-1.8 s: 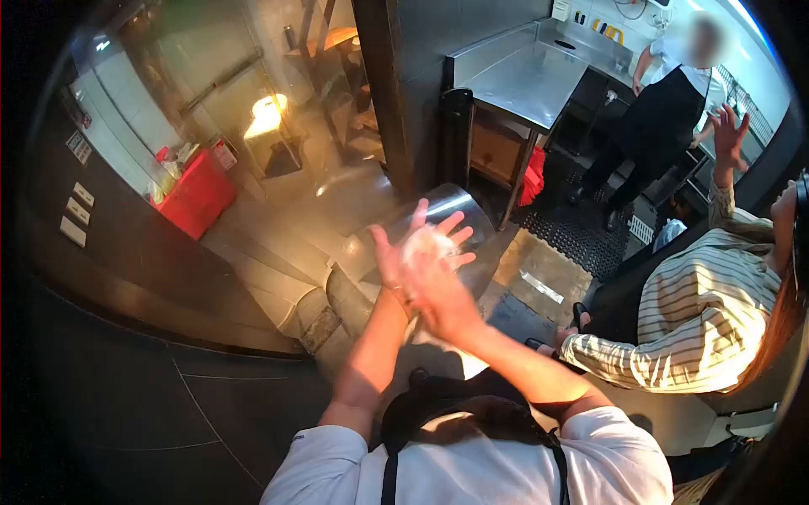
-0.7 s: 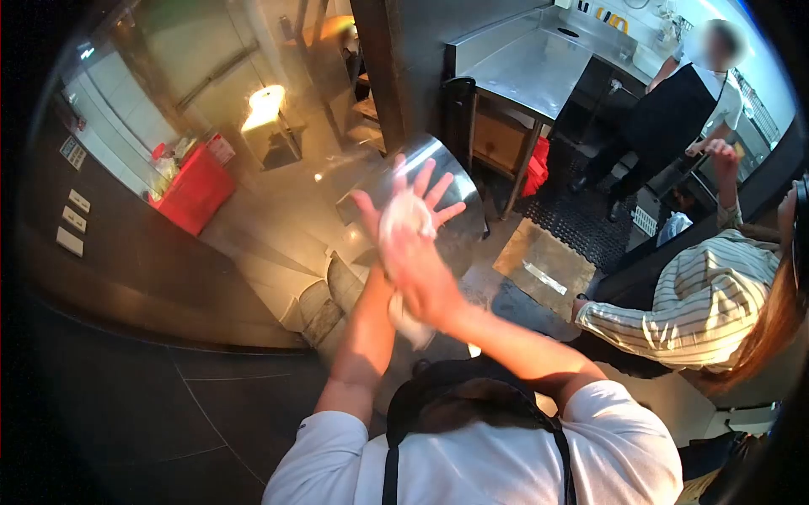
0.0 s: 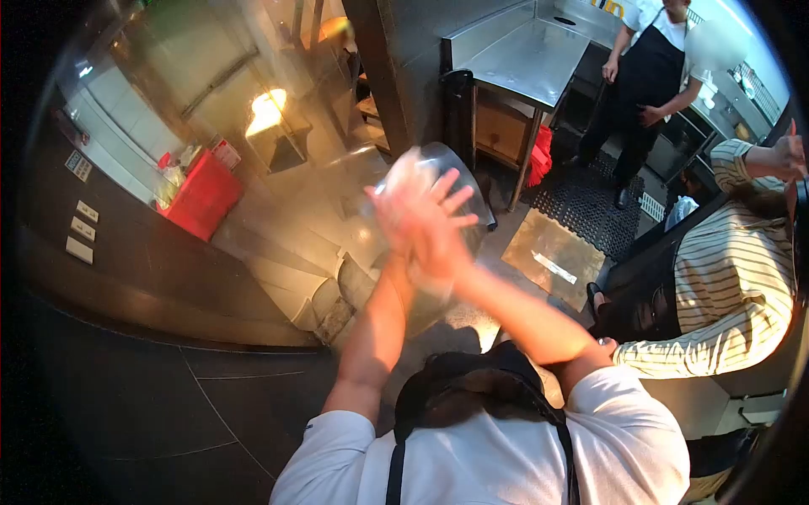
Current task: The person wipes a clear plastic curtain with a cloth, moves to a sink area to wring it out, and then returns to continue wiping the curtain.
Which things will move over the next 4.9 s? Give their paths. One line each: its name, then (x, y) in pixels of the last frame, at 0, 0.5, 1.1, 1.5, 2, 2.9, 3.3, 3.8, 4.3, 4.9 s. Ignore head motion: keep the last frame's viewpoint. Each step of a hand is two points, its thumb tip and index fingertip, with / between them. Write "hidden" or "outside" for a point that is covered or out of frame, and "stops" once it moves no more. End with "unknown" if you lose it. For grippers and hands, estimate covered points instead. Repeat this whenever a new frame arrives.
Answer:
small white cloth: (404, 187) (446, 184) (447, 202) (462, 232) (492, 198) (504, 220) (523, 276) (455, 277) (412, 347) (493, 350)
clear plastic curtain strip: (417, 196) (418, 199) (426, 214) (424, 206) (432, 212) (431, 204) (420, 208) (388, 244) (411, 260) (485, 284)
left hand: (366, 192)/(423, 157) (371, 185)/(436, 168) (369, 219)/(443, 175) (380, 221)/(438, 170) (388, 207)/(448, 155) (391, 220)/(441, 194) (421, 228)/(425, 198) (418, 313)/(425, 294) (406, 293)/(442, 277) (452, 278)/(514, 235)
right hand: (410, 228)/(401, 210) (433, 213)/(431, 188) (431, 229)/(439, 190) (428, 257)/(443, 213) (479, 197)/(495, 167) (511, 180)/(513, 197) (532, 250)/(526, 270) (470, 250)/(449, 260) (405, 365)/(414, 341) (477, 365)/(484, 322)

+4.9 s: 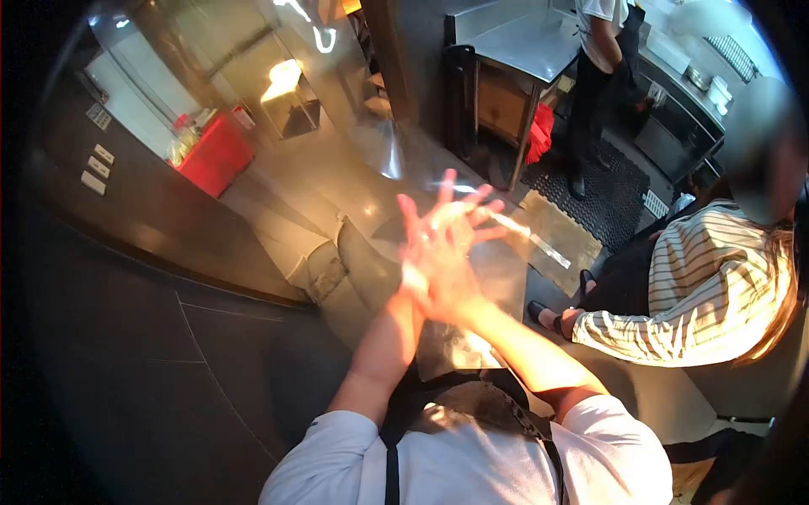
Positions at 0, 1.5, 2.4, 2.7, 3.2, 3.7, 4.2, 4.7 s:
small white cloth: (423, 259) (357, 291) (375, 233) (405, 144) (371, 201) (379, 219) (393, 227) (330, 229)
clear plastic curtain strip: (423, 202) (372, 213) (372, 199) (369, 170) (361, 188) (365, 187) (365, 197) (335, 195)
left hand: (398, 197)/(459, 169) (352, 205)/(415, 188) (349, 205)/(418, 189) (332, 187)/(404, 161) (325, 212)/(379, 188) (357, 225)/(382, 203) (348, 211)/(370, 190) (296, 249)/(340, 220)
right hand: (410, 272)/(415, 229) (361, 301)/(349, 259) (374, 264)/(362, 246) (401, 169)/(395, 157) (373, 209)/(377, 183) (390, 235)/(386, 205) (396, 233)/(405, 210) (339, 244)/(333, 220)

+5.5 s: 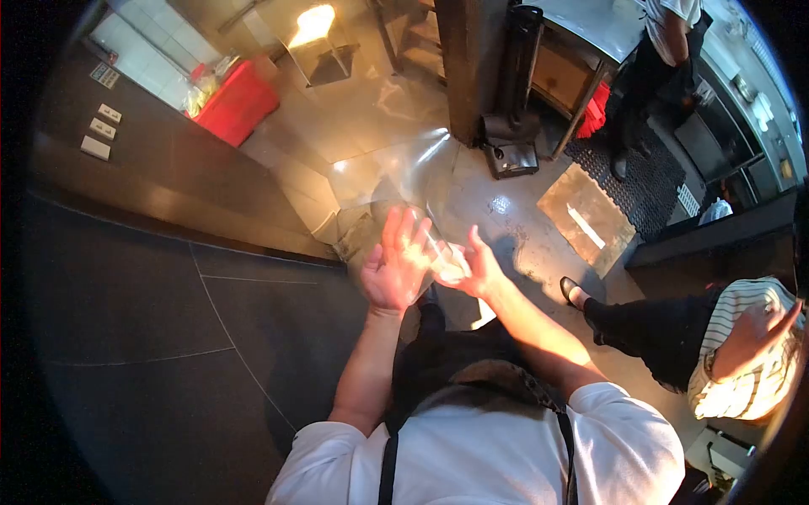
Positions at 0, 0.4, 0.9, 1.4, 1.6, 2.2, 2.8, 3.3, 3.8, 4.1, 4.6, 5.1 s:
small white cloth: (450, 264) (468, 242) (536, 263) (485, 241) (492, 236) (460, 227) (495, 310) (526, 270) (367, 115) outside outside (489, 146)
clear plastic curtain strip: (404, 183) (439, 179) (475, 191) (425, 175) (414, 176) (407, 163) (463, 118) (469, 68) (451, 73) (395, 67) (370, 44) (331, 101)
left hand: (378, 248)/(398, 210) (366, 276)/(391, 265) (452, 226)/(472, 217) (469, 239)/(476, 223) (440, 264)/(452, 244) (411, 280)/(420, 260) (443, 143)/(421, 125) (446, 122)/(454, 114) (412, 135)/(411, 121) (413, 119)/(418, 110) (417, 99)/(419, 94) (393, 89)/(394, 90)
right hand: (461, 231)/(441, 237) (458, 235)/(464, 236) (520, 259)/(534, 267) (500, 247)/(502, 234) (492, 232)/(486, 229) (447, 219)/(450, 221) (496, 281)/(485, 313) (538, 260)/(533, 260) (376, 122)/(379, 89) outside outside (484, 145)/(486, 142)

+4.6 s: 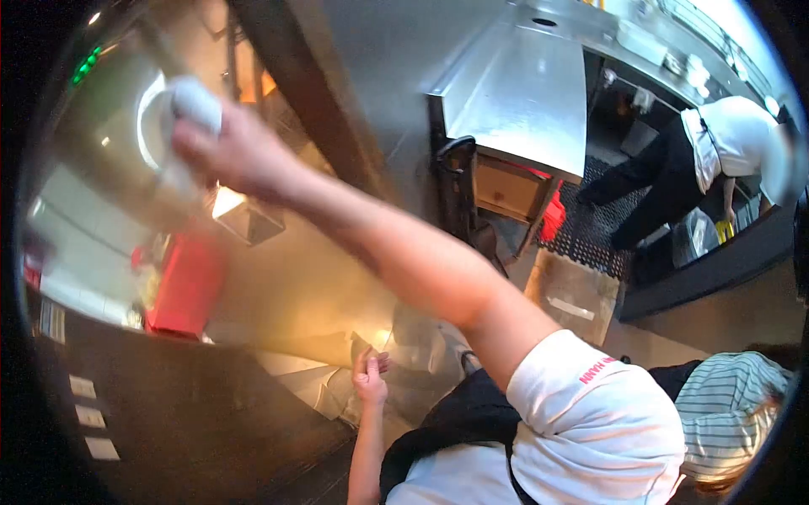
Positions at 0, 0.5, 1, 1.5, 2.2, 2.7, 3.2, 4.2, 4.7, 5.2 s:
small white cloth: (192, 107) (457, 336) (457, 258) (430, 284) (549, 260) (614, 208) (646, 169) (660, 118) (644, 96) (639, 92)
clear plastic curtain strip: (291, 271) (279, 320) (280, 290) (269, 278) (343, 292) (343, 292) hidden hidden hidden hidden
left hand: (372, 358)/(371, 346) (340, 332)/(340, 326) (301, 306)/(304, 301) (281, 313)/(283, 307) (429, 344)/(420, 340) (585, 235)/(582, 238) (645, 163)/(643, 167) (654, 113)/(653, 117) (639, 88)/(638, 91) (631, 87)/(630, 84)
right hand: (178, 142)/(183, 132) (453, 338)/(453, 330) (452, 246)/(450, 247) (426, 273)/(430, 260) (566, 242)/(549, 251) (623, 196)/(620, 204) (647, 166)/(649, 168) (673, 115)/(673, 116) (650, 94)/(646, 96) (638, 82)/(635, 82)

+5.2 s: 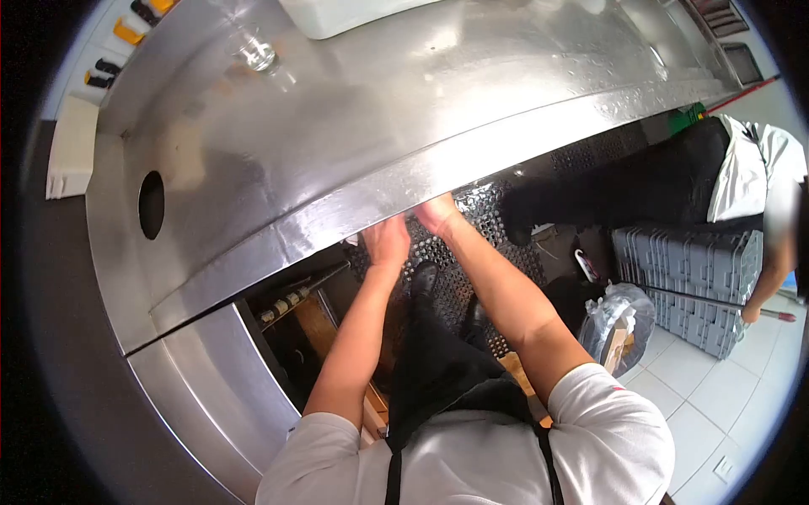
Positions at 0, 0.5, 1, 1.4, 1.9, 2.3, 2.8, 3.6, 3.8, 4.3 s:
small white cloth: (436, 237) (415, 206) hidden hidden hidden hidden hidden hidden hidden hidden
blue towel: (787, 280) (787, 280) (787, 280) (787, 280) (792, 287) (796, 282) hidden (704, 431) (751, 379) (752, 305)
left hand: (405, 215)/(396, 200) (473, 293)/(471, 260) (693, 393)/(709, 380) (761, 369)/(770, 350) (783, 302)/(783, 293) (787, 292)/(789, 284) unknown
right hand: (414, 174)/(405, 169) (543, 336)/(551, 332) (631, 381)/(629, 382) (693, 442)/(696, 451) (701, 437)/(698, 446) (711, 433)/(705, 442) (687, 443)/(685, 450) (733, 418)/(730, 421) (733, 413)/(731, 417) (720, 430)/(721, 436)

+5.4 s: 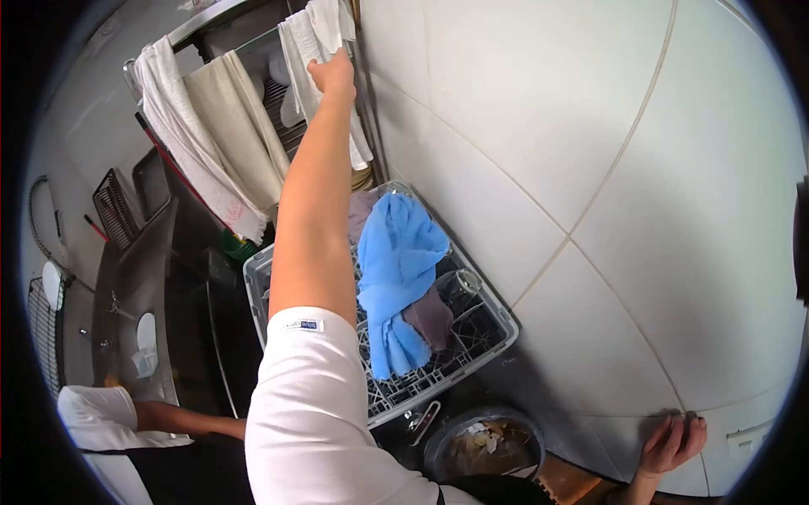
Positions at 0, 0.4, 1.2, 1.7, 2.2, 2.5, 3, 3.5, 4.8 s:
white towel with red print: (329, 38) (319, 9) (439, 304) (623, 488) outside outside hidden hidden hidden
left hand: (345, 48)/(319, 58) outside unknown
right hand: (672, 421)/(683, 418) (672, 418)/(681, 416) outside/(628, 442) unknown

